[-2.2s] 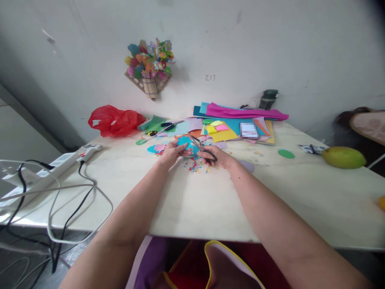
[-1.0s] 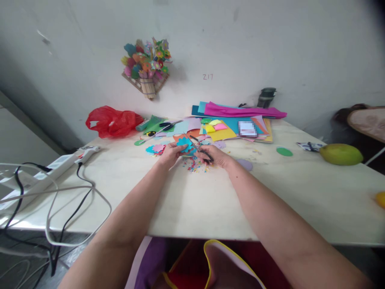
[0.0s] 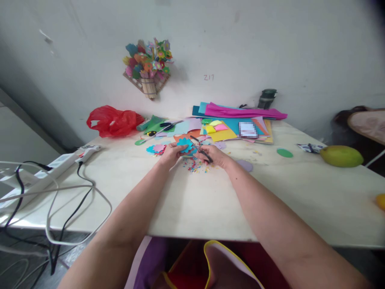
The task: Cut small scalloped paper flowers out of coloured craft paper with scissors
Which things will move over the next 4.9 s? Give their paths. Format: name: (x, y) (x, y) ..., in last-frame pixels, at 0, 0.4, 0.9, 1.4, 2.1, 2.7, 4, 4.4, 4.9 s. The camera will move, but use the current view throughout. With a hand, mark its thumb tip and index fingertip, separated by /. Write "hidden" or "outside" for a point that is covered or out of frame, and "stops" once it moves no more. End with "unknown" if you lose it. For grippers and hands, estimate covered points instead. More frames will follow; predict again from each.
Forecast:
right hand: (193, 157)/(198, 156) (194, 157)/(198, 155) (194, 156)/(198, 155) (194, 157)/(198, 155) (194, 157)/(199, 155) (195, 153)/(198, 145) (197, 157)/(199, 151) stops

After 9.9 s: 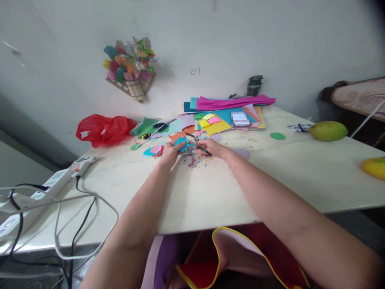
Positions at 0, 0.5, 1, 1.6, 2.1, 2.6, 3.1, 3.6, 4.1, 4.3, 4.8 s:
black-handled scissors: (199, 146) (198, 146) (199, 145) (201, 137) (199, 138) (198, 142) (197, 145) stops
left hand: (187, 143)/(187, 143) (187, 142)/(187, 143) (187, 143)/(186, 144) (194, 151)/(194, 150) (193, 150)/(192, 148) (187, 143)/(186, 143) (184, 142)/(183, 140) stops
right hand: (193, 155)/(195, 151) (193, 155)/(196, 151) (193, 155)/(196, 150) (195, 145)/(196, 139) (195, 147)/(195, 140) (192, 147)/(195, 146) (191, 151)/(197, 151) stops

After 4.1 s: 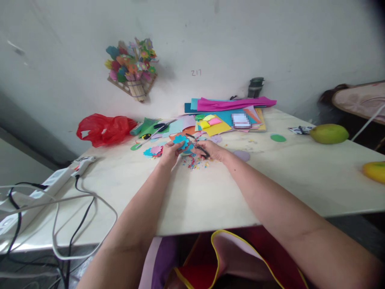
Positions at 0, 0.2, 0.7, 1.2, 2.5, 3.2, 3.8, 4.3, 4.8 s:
black-handled scissors: (197, 147) (197, 147) (197, 148) (199, 146) (198, 143) (201, 140) (203, 138) (200, 138) (197, 143)
blue scalloped paper flower: (183, 144) (183, 144) (182, 143) (183, 143) (187, 145) (191, 148) (194, 147) (191, 147) (185, 144)
left hand: (185, 143)/(183, 142) (185, 142)/(183, 141) (184, 142)/(183, 141) (186, 143)/(185, 143) (191, 150)/(191, 150) (194, 148)/(194, 144) (190, 154)/(195, 142) (194, 148)/(193, 148) (189, 144)/(188, 144)
right hand: (191, 153)/(194, 152) (190, 153)/(194, 151) (191, 153)/(196, 153) (193, 151)/(196, 151) (193, 148)/(197, 150) (195, 143)/(198, 143) (198, 145)/(199, 139) (196, 146)/(196, 138) (191, 151)/(195, 147)

